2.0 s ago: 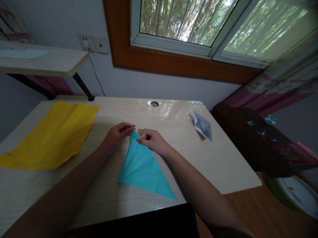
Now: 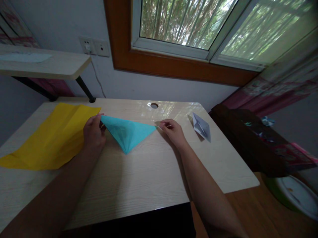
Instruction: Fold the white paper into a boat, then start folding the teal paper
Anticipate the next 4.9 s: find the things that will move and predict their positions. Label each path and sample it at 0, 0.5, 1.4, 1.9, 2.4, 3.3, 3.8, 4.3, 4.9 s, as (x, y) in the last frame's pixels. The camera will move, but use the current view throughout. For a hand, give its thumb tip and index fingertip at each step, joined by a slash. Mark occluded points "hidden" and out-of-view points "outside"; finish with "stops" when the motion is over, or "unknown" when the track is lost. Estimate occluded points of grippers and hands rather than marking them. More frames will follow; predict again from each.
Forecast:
teal square paper: (128, 133) (129, 135) (137, 131) (135, 130) (135, 130) (134, 129) (149, 106) (139, 124) (143, 131)
left hand: (101, 114)/(102, 116) (105, 115)/(107, 115) (122, 123)/(115, 113) (117, 120)/(114, 118) (113, 122)/(106, 113) (109, 122)/(111, 120) (103, 114)/(99, 109) (119, 122)/(103, 109) (125, 127)/(122, 121)
right hand: (161, 126)/(160, 124) (146, 142)/(143, 127) (156, 125)/(154, 125) (157, 124)/(157, 120) (160, 123)/(161, 118) (159, 130)/(156, 125) (169, 119)/(168, 121) (161, 123)/(164, 115) (156, 130)/(156, 120)

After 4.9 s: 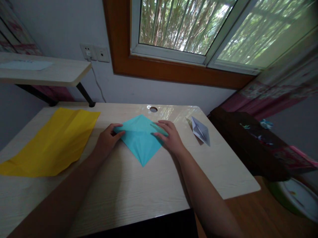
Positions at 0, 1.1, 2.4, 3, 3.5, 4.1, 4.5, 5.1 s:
teal square paper: (142, 136) (139, 143) (144, 135) (146, 139) (146, 132) (141, 132) (142, 135) (140, 142)
left hand: (124, 132)/(122, 126) (130, 143)/(132, 141) (123, 129)/(119, 120) (131, 139)/(128, 123) (127, 134)/(122, 119) (119, 127)/(116, 121) (122, 129)/(120, 125) (127, 133)/(123, 124)
right hand: (155, 134)/(156, 124) (145, 148)/(143, 139) (160, 132)/(160, 121) (160, 133)/(158, 124) (162, 128)/(162, 120) (169, 123)/(171, 118) (157, 133)/(159, 124) (143, 148)/(144, 128)

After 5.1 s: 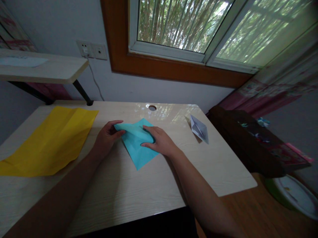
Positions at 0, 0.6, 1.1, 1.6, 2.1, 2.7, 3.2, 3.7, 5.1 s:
teal square paper: (139, 140) (141, 141) (140, 141) (139, 142) (139, 142) (140, 141) (139, 142) (135, 140) (129, 137)
left hand: (125, 132)/(122, 122) (128, 133)/(126, 127) (129, 134)/(127, 128) (129, 135)/(128, 131) (127, 133)/(127, 131) (120, 128)/(120, 129) (117, 126)/(118, 128) unknown
right hand: (142, 147)/(143, 127) (144, 142)/(144, 134) (146, 138)/(147, 136) (145, 139)/(146, 138) (145, 139)/(146, 138) (147, 138)/(148, 138) (147, 137)/(148, 137) (148, 138)/(147, 137) (145, 138)/(145, 135)

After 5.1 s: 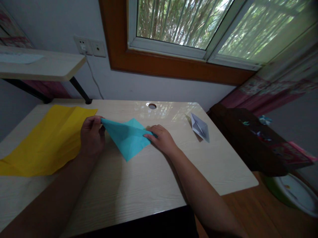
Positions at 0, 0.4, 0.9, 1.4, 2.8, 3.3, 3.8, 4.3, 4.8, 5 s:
teal square paper: (128, 136) (126, 134) (128, 135) (131, 142) (135, 135) (138, 139) (137, 143) stops
left hand: (100, 117)/(99, 120) (96, 117)/(95, 119) (83, 116)/(93, 122) (121, 129)/(120, 128) (118, 125)/(115, 120) (121, 128)/(119, 121) (130, 147)/(131, 130) (130, 147)/(132, 131) (128, 141)/(131, 135) (128, 139)/(130, 136)
right hand: (145, 136)/(145, 134) (151, 131)/(149, 133) (157, 126)/(156, 128) (164, 122)/(163, 124) (157, 128)/(159, 115) (157, 126)/(155, 125) (146, 144)/(144, 129) (142, 151)/(140, 131) (144, 145)/(141, 133) (144, 143)/(141, 135)

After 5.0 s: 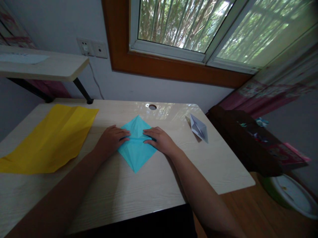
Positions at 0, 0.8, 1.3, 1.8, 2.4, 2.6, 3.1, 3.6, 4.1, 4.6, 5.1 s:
teal square paper: (137, 141) (138, 140) (141, 138) (139, 141) (138, 143) (138, 142) (137, 137) (139, 131) (140, 132) (144, 143) (147, 141)
left hand: (129, 139)/(131, 136) (128, 137)/(130, 136) (127, 135)/(127, 135) (131, 139)/(131, 138) (133, 140)/(134, 137) (131, 140)/(131, 138) (126, 135)/(127, 134) (124, 131)/(124, 132) (126, 130)/(127, 131) (127, 131)/(128, 122) (129, 135)/(130, 122)
right hand: (145, 143)/(142, 134) (146, 138)/(145, 138) (152, 135)/(151, 136) (146, 138)/(147, 138) (140, 140)/(141, 139) (141, 139)/(142, 139) (153, 133)/(153, 134) (158, 126)/(164, 114) (152, 131)/(156, 116) (158, 134)/(156, 117) (158, 131)/(157, 117)

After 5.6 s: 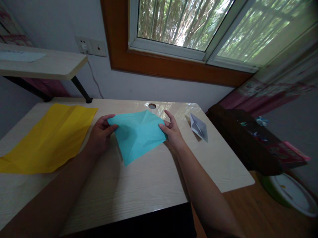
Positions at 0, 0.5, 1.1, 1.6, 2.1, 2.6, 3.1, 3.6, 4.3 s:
teal square paper: (138, 134) (138, 134) (139, 137) (143, 140) (142, 139) (139, 139) (135, 138) (135, 140) (132, 143)
left hand: (118, 126)/(114, 116) (121, 130)/(117, 116) (119, 129)/(114, 112) (124, 135)/(125, 127) (124, 133)/(124, 130) (122, 132)/(122, 131) (122, 131)/(122, 130) (128, 138)/(130, 132) (129, 137)/(129, 137)
right hand: (160, 125)/(165, 111) (156, 128)/(156, 119) (158, 127)/(156, 121) (158, 128)/(155, 124) (158, 126)/(154, 124) (153, 133)/(149, 125) (141, 147)/(142, 126) (140, 147)/(139, 129) (137, 145)/(136, 133)

